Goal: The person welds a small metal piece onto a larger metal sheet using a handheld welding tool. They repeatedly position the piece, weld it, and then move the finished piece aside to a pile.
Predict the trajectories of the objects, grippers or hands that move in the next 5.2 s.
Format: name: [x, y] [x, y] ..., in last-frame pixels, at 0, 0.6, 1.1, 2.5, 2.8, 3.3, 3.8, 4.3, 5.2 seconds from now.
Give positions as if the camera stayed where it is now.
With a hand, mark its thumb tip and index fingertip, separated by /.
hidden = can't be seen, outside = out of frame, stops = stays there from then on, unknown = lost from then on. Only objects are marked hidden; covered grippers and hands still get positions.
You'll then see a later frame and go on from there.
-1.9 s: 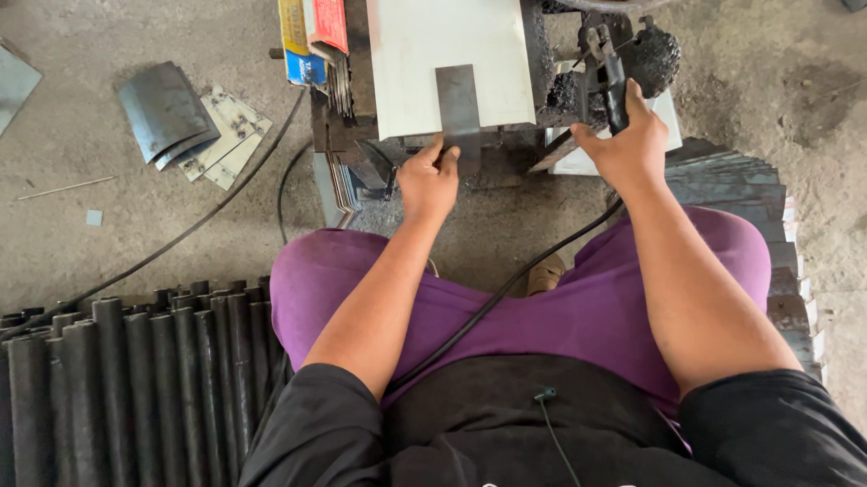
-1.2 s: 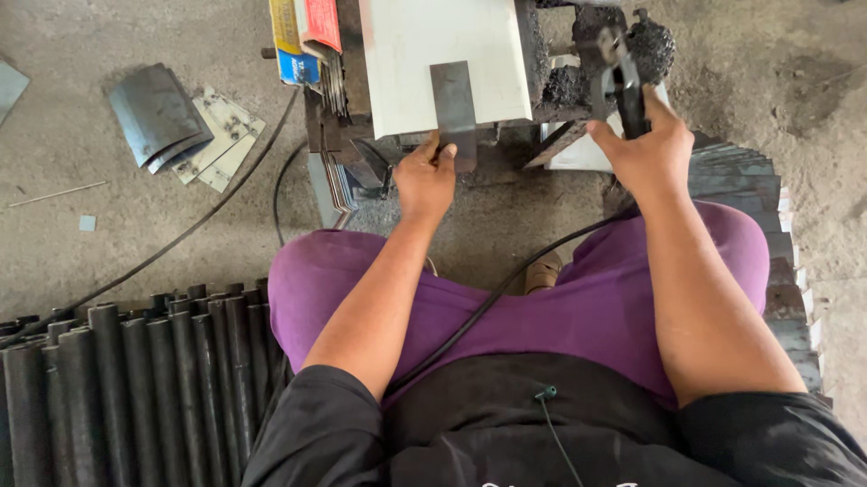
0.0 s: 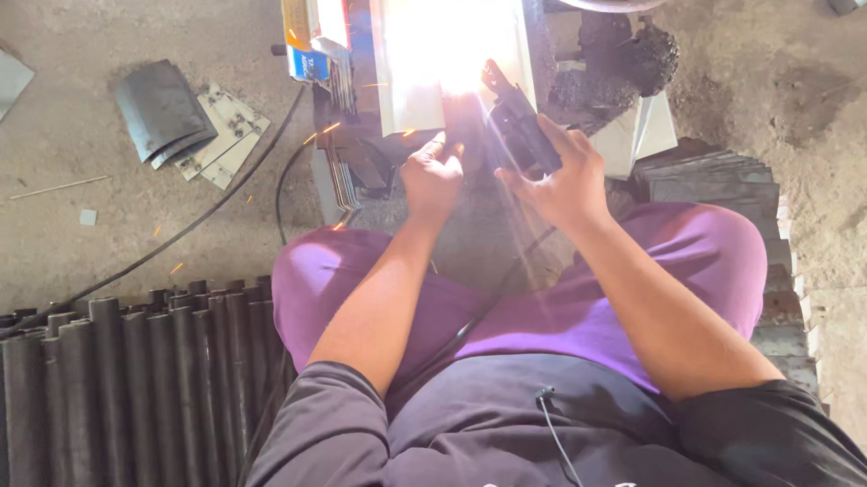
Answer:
black welding electrode holder with cable: [518, 122] [535, 110] [538, 112] [541, 113] [538, 112] [534, 114] [552, 91] [572, 95] [470, 169]
left hand: [458, 149]/[439, 135] [459, 147]/[441, 131] [460, 147]/[440, 133] [459, 147]/[439, 132] [460, 146]/[440, 131] [459, 145]/[450, 129] [460, 140]/[444, 126] [458, 142]/[436, 126] [469, 191]/[461, 187]
right hand: [507, 172]/[548, 115] [521, 154]/[549, 114] [527, 150]/[553, 114] [528, 145]/[551, 114] [524, 150]/[549, 112] [515, 153]/[541, 112] [544, 129]/[562, 103] [580, 134]/[586, 90] [482, 218]/[468, 190]

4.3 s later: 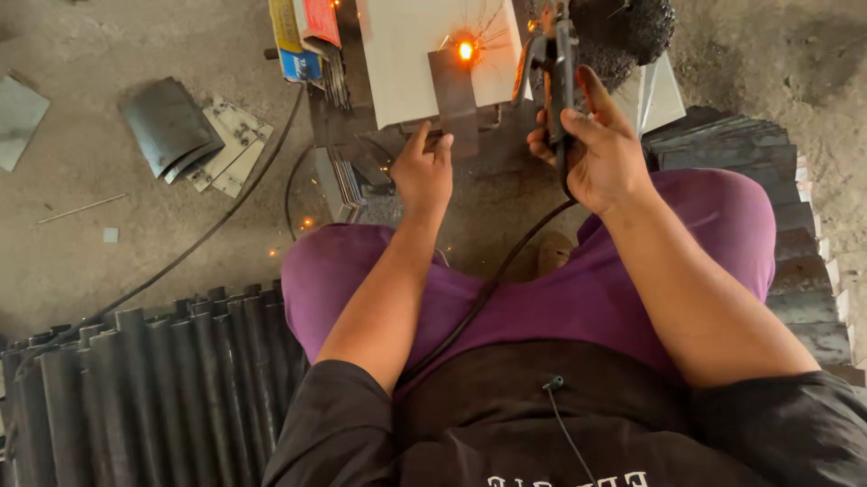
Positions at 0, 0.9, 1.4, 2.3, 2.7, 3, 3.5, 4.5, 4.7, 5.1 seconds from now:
black welding electrode holder with cable: [558, 74] [462, 160] [470, 175] [467, 160] [466, 158] [467, 157] [467, 155] [583, 93] [527, 132] [486, 143]
left hand: [450, 133]/[427, 120] [469, 182]/[461, 178] [472, 182]/[467, 181] [466, 175]/[470, 176] [473, 180]/[481, 177] [471, 169]/[481, 167] [469, 166]/[472, 170] [513, 247]/[489, 222] [495, 268]/[469, 231] [349, 299]/[311, 280]
right hand: [570, 114]/[573, 68] [478, 209]/[462, 182] [478, 201]/[470, 177] [475, 168]/[487, 184] [476, 166]/[485, 195] [484, 180]/[484, 182] [495, 172]/[492, 176] [592, 119]/[583, 112] [515, 177]/[546, 125] [477, 203]/[503, 128]

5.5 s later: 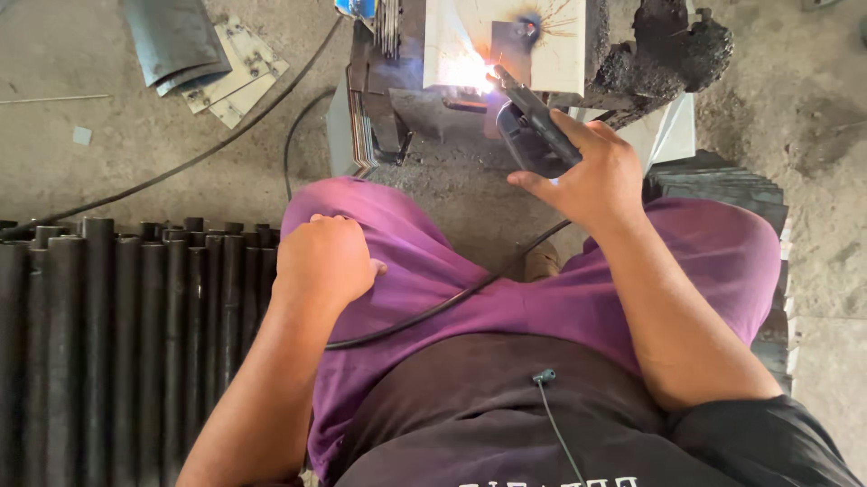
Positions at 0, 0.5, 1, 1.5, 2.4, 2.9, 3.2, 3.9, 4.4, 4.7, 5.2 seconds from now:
black welding electrode holder with cable: [534, 122] [533, 127] [540, 116] [578, 113] [576, 131] [573, 130] [568, 120] [567, 123] [568, 122] [566, 121] [561, 118]
left hand: [381, 271]/[344, 242] [379, 263]/[343, 246] [386, 253]/[355, 237] [500, 248]/[480, 216] [506, 210]/[496, 190] [500, 214]/[482, 201] [501, 213]/[487, 191] stops
right hand: [514, 184]/[555, 113] [513, 181]/[555, 111] [532, 153]/[563, 100] [566, 151]/[595, 119] [548, 157]/[585, 120] [548, 153]/[586, 115] [548, 154]/[579, 117] [542, 155]/[582, 114] [547, 155]/[578, 114] stops

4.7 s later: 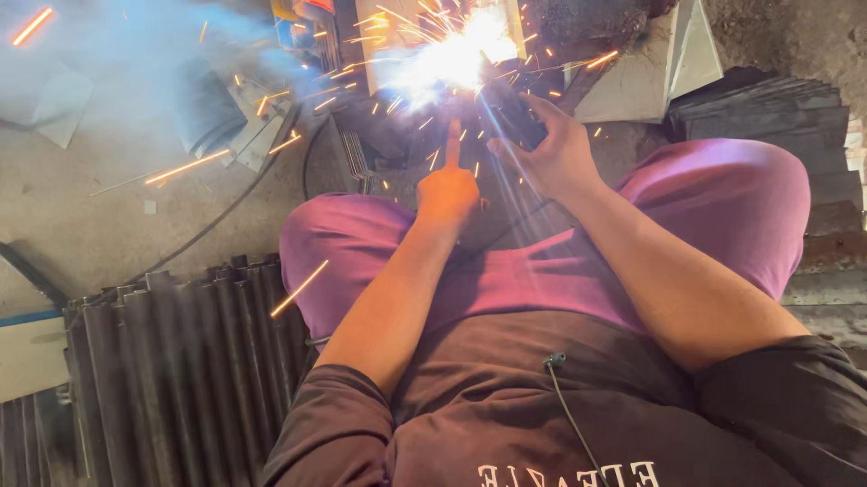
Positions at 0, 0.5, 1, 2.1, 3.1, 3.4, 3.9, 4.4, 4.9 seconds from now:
black welding electrode holder with cable: [508, 108] [501, 107] [677, 49] [653, 136] [649, 129] [647, 126] [658, 130] [677, 129] [666, 128]
thin grey welding rod: hidden hidden hidden hidden hidden [325, 149] [372, 276] [542, 223] [551, 193]
left hand: [482, 204]/[466, 190] [481, 207]/[465, 191] [428, 185]/[403, 155] [324, 103]/[316, 108] [331, 106]/[314, 114] [325, 193]/[321, 202] [314, 213]/[335, 214] [555, 204]/[570, 181] [546, 212]/[559, 183]
right hand: [494, 146]/[524, 98] [490, 149]/[515, 98] [692, 80]/[646, 56] [630, 166]/[662, 127] [626, 165]/[660, 116] [622, 163]/[658, 117] [626, 164]/[652, 126] [667, 144]/[706, 107] [648, 160]/[658, 153]

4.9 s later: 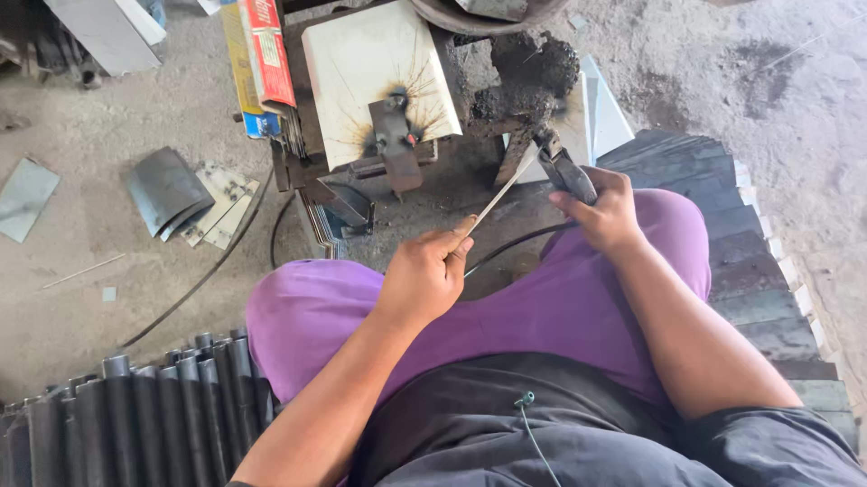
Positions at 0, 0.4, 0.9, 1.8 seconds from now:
thin grey welding rod: [470, 227] [467, 226] [466, 227] [413, 205]
left hand: [468, 244]/[476, 218] [457, 246]/[470, 218] [455, 243]/[467, 219] [384, 225]/[381, 228]
right hand: [556, 197]/[565, 190] [554, 197]/[562, 191] [553, 197]/[562, 192] [564, 196]/[548, 180]

